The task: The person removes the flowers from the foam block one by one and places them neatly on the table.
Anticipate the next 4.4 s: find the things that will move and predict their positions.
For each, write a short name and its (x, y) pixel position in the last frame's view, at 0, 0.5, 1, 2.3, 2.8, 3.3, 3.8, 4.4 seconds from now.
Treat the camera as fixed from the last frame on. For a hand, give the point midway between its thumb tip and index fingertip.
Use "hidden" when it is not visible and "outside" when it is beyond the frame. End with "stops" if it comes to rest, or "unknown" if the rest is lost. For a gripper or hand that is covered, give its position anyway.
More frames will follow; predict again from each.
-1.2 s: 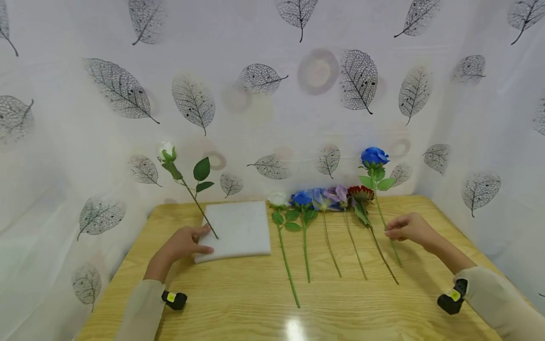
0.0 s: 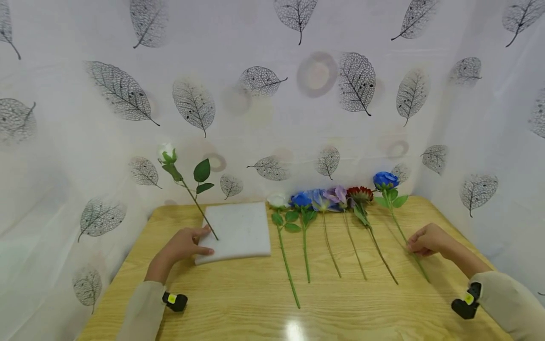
blue rose with leafy stem: (391, 207) (390, 213) (387, 215) (383, 218) stops
right hand: (409, 248) (410, 251) (408, 253) (407, 255) (407, 256) (408, 252) (387, 235) (328, 215)

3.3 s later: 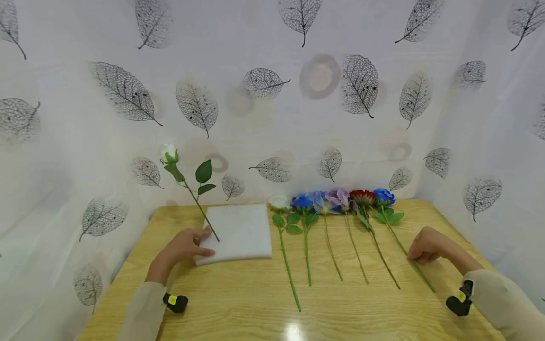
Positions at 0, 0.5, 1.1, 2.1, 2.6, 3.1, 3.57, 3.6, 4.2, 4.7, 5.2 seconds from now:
white rose with dark leaves: (190, 189) (190, 189) (190, 189) (190, 189) (190, 189) (190, 189) (190, 189) (190, 189) (193, 189) (197, 189) (203, 189)
right hand: (411, 256) (389, 238) (329, 218) (239, 217) (222, 220) (215, 221) (210, 223) (210, 223) (209, 225) stops

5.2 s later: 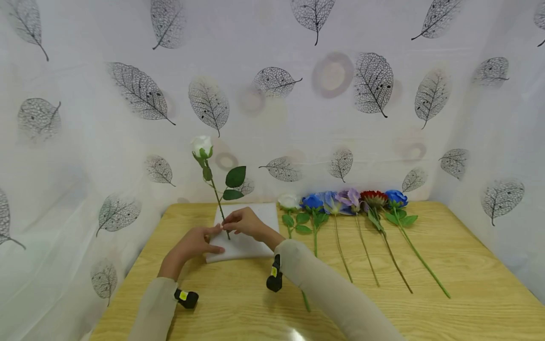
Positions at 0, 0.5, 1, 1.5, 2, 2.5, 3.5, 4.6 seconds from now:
white rose with dark leaves: (214, 188) (214, 188) (212, 188) (214, 187) (214, 187) (213, 183) (241, 186) (271, 190)
right hand: (222, 226) (221, 226) (222, 226) (222, 224) (222, 224) (222, 221) (250, 222) (289, 230)

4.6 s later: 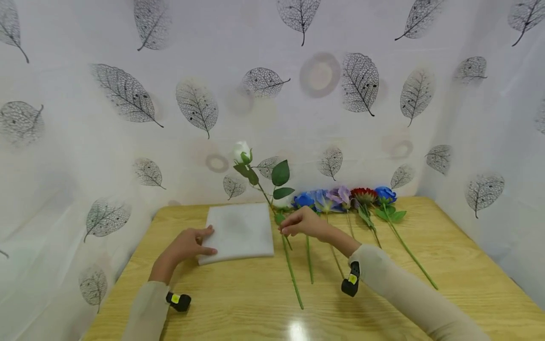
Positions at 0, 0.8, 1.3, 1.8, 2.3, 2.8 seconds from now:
white rose with dark leaves: (262, 190) (293, 184) (318, 185) (343, 187) (371, 188) (395, 190)
right hand: (281, 230) (307, 225) (330, 223) (353, 225) (379, 225) (404, 226)

